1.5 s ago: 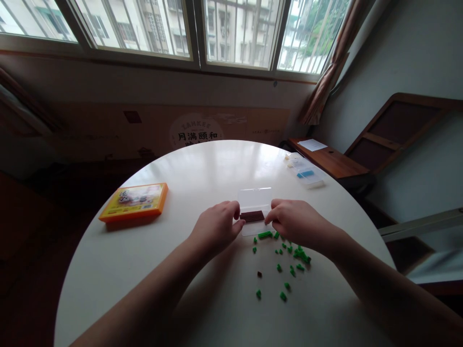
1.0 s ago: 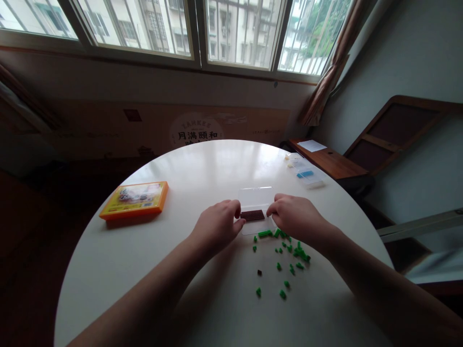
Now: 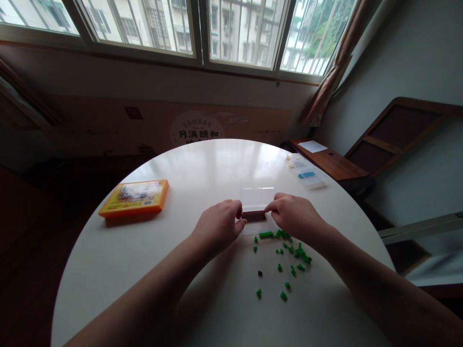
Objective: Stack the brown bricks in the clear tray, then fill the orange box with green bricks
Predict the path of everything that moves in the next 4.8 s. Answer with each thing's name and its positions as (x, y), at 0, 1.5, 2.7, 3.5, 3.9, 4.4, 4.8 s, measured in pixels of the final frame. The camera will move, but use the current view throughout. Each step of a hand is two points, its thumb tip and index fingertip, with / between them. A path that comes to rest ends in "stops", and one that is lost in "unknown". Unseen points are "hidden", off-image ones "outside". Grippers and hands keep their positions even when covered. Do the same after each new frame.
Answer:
clear plastic hinged case: (258, 212) (267, 206) stops
left hand: (243, 221)/(239, 220) (254, 259)/(261, 265) (260, 274)/(264, 282) (259, 263)/(270, 270) (253, 224)/(258, 226) (262, 219)/(263, 218) (259, 218)/(262, 220)
right hand: (272, 210)/(264, 213) (317, 252)/(310, 260) (306, 223)/(307, 227) (281, 219)/(273, 220) (273, 213)/(267, 214) (264, 219)/(258, 220) (265, 218)/(258, 221)

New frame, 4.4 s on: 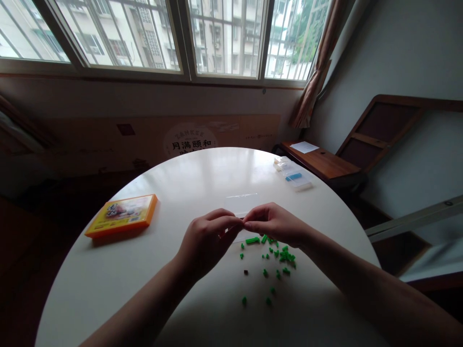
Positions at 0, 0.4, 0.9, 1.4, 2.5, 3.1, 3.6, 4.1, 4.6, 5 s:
clear plastic hinged case: (242, 205) (242, 205) (242, 205) (241, 218) (239, 219) (239, 220) (238, 220) (237, 220) (240, 213) (240, 213)
small brown brick: (246, 272) (246, 272) (246, 272) (246, 272) (246, 272) (246, 272) (246, 272) (246, 272) (246, 272) (246, 252)
small brown brick: (243, 223) (242, 221) (244, 224) (254, 217) hidden hidden hidden hidden hidden hidden
left hand: (241, 227)/(244, 227) (239, 227)/(242, 229) (241, 230)/(243, 232) (232, 227)/(228, 227) (232, 230)/(227, 228) (232, 231)/(228, 229) (232, 231)/(227, 229) (232, 230)/(227, 229) (240, 272)/(247, 276) (242, 267)/(244, 280)
right hand: (243, 227)/(240, 229) (243, 226)/(240, 229) (247, 230)/(245, 231) (257, 218)/(254, 221) (260, 221)/(254, 225) (255, 219)/(254, 224) (258, 217)/(254, 222) (257, 218)/(254, 223) (275, 212)/(265, 215) (276, 208)/(266, 213)

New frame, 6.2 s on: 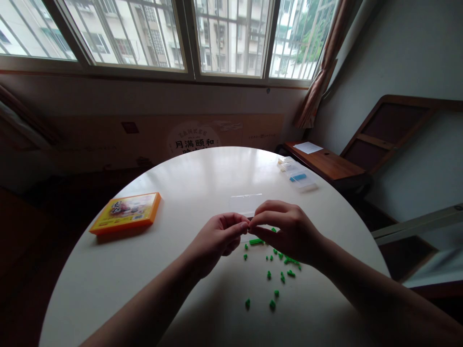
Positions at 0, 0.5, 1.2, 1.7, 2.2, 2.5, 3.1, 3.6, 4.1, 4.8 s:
clear plastic hinged case: (245, 206) (245, 206) (245, 219) stops
small brown brick: (249, 226) (248, 224) (258, 219) (257, 223) (258, 226) (258, 226) (257, 224) hidden hidden hidden
left hand: (254, 222)/(248, 230) (253, 221)/(247, 230) (234, 222)/(235, 219) (233, 222)/(234, 218) (233, 223)/(235, 223) (234, 227)/(232, 228) stops
right hand: (253, 233)/(249, 229) (252, 228)/(248, 226) (260, 219)/(259, 220) (260, 223)/(258, 225) (266, 222)/(261, 224) (265, 227)/(259, 231) (263, 223)/(258, 227) (261, 220)/(257, 222) stops

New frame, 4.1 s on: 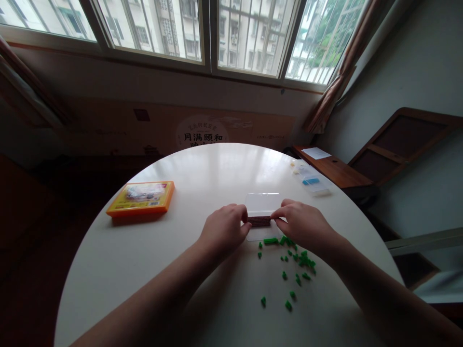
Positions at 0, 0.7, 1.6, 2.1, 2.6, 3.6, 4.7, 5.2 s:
clear plastic hinged case: (262, 217) (262, 217) (265, 213) (268, 221) (261, 215) (258, 212) (277, 206) (320, 211)
stack of brown bricks: (259, 221) (259, 221) (259, 221) (259, 221) (259, 221) (258, 210) (276, 204) (317, 207)
left hand: (248, 224)/(245, 224) (248, 224)/(246, 224) (260, 237)/(253, 183) (258, 221)/(262, 210) (252, 223)/(255, 220) (250, 223)/(251, 219) (242, 199)/(236, 185) (243, 200)/(238, 188)
right hand: (277, 218)/(270, 221) (276, 218)/(270, 220) (284, 197)/(272, 190) (284, 212)/(280, 210) (277, 225)/(269, 215) (272, 225)/(265, 217) (287, 215)/(278, 211) (334, 217)/(323, 212)

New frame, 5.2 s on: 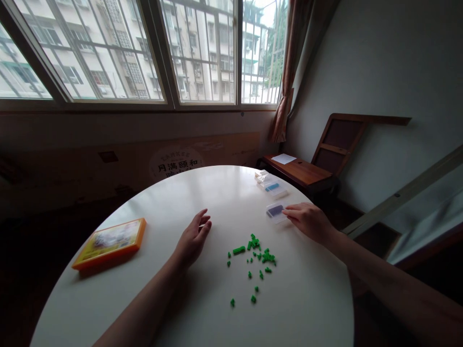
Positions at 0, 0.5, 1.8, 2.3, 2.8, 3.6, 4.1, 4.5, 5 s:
clear plastic hinged case: (278, 214) (287, 201) stops
orange box with yellow label: (111, 245) (111, 245) (111, 245) (111, 245) (156, 236) (220, 224) stops
stack of brown bricks: (276, 211) (285, 198) stops
left hand: (209, 221)/(207, 211) (209, 221)/(208, 211) (211, 223)/(210, 213) (210, 231)/(212, 219) unknown
right hand: (289, 216)/(281, 214) (299, 201)/(292, 199) (298, 200)/(289, 194) (282, 222)/(266, 220) (249, 209)/(239, 205) (240, 220)/(231, 204) (241, 236)/(229, 199) unknown

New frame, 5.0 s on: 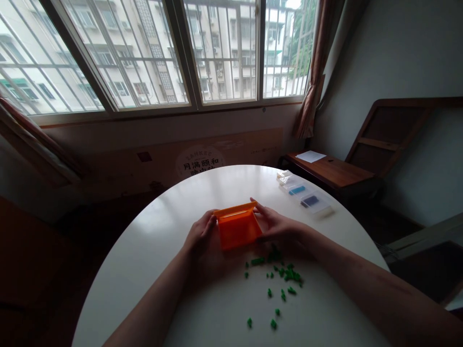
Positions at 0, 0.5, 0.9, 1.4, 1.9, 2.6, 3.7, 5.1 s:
left hand: (216, 217)/(222, 214) (214, 216)/(218, 215) (210, 229)/(218, 233) (219, 229)/(220, 209) (220, 229)/(221, 216) (227, 231)/(229, 223) (244, 252)/(248, 254) (221, 229)/(222, 217)
right hand: (260, 243)/(251, 200) (251, 227)/(245, 208) (251, 213)/(246, 211) (254, 221)/(252, 198) (254, 221)/(247, 211) (260, 216)/(252, 207) (294, 244)/(274, 239) (267, 337)/(239, 275)

